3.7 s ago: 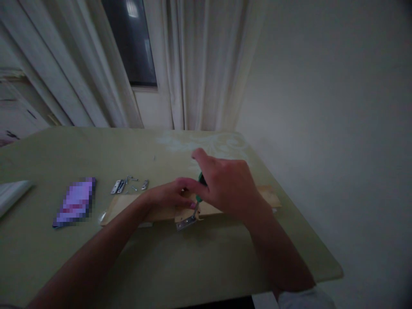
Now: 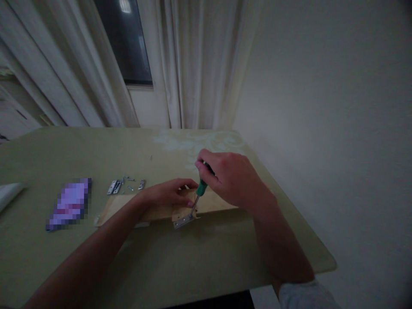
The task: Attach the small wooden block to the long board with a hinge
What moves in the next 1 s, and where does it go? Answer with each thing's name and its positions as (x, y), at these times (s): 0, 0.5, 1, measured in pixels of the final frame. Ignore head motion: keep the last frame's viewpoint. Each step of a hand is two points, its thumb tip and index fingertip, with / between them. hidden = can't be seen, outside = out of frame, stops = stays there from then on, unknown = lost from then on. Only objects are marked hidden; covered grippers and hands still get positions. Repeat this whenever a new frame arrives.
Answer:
right hand: (194, 169)/(197, 170) (192, 168)/(201, 172) (190, 184)/(183, 178)

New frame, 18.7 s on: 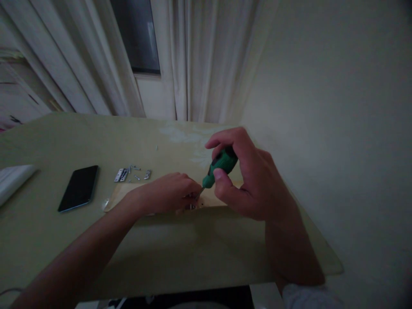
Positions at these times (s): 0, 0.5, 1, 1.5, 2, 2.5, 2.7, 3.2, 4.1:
green-handled screwdriver: (213, 175) (218, 165) (215, 168) (199, 183) (198, 173) (167, 157) (169, 151) (213, 180) (230, 156)
small wooden block: (194, 205) (194, 205) (194, 205) (194, 205) (194, 205) (194, 205) (194, 205) (194, 205) (186, 184)
small silver hinge: (191, 203) (191, 203) (191, 203) (190, 196) (189, 186) (155, 171) stops
small silver hinge: (147, 174) (147, 174) (147, 174) hidden hidden hidden hidden (186, 172) (201, 151)
small metal screw: hidden (153, 157) (138, 164) hidden hidden hidden hidden hidden hidden
left hand: (192, 199)/(190, 204) (153, 163)/(155, 161) (136, 171)/(141, 171) (149, 180)/(157, 171) (142, 180)/(148, 174) (144, 182)/(149, 179) (143, 181)/(146, 179) (185, 175)/(182, 174) (189, 183)/(187, 182)
right hand: (220, 174)/(209, 150) (219, 155)/(222, 136) (211, 167)/(199, 151) (194, 206)/(190, 189) (192, 190)/(193, 179) (164, 167)/(167, 168) (165, 158)/(166, 159) (185, 184)/(188, 172) (204, 157)/(210, 157)

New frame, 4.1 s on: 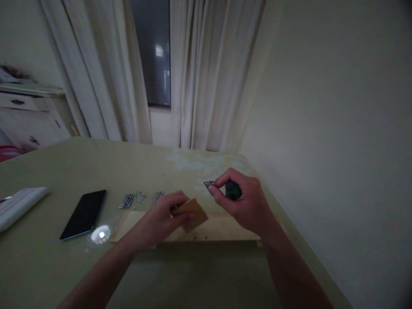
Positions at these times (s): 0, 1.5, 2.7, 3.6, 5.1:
green-handled screwdriver: (233, 191) (232, 198) (160, 193) (256, 186) (243, 192)
small wooden block: (191, 215) (196, 180) (164, 230) (199, 177) (200, 179)
small silver hinge: (210, 186) (215, 186) (172, 245) (219, 181) (215, 183)
small metal screw: hidden hidden hidden (224, 172) (216, 177)
left hand: (194, 214)/(193, 212) (213, 186)/(205, 165) (165, 244)/(170, 228) (217, 180)/(207, 169) (217, 184)/(210, 173)
right hand: (211, 190)/(216, 191) (222, 190)/(212, 189) (138, 205)/(139, 201) (230, 177)/(229, 172) (218, 186)/(216, 184)

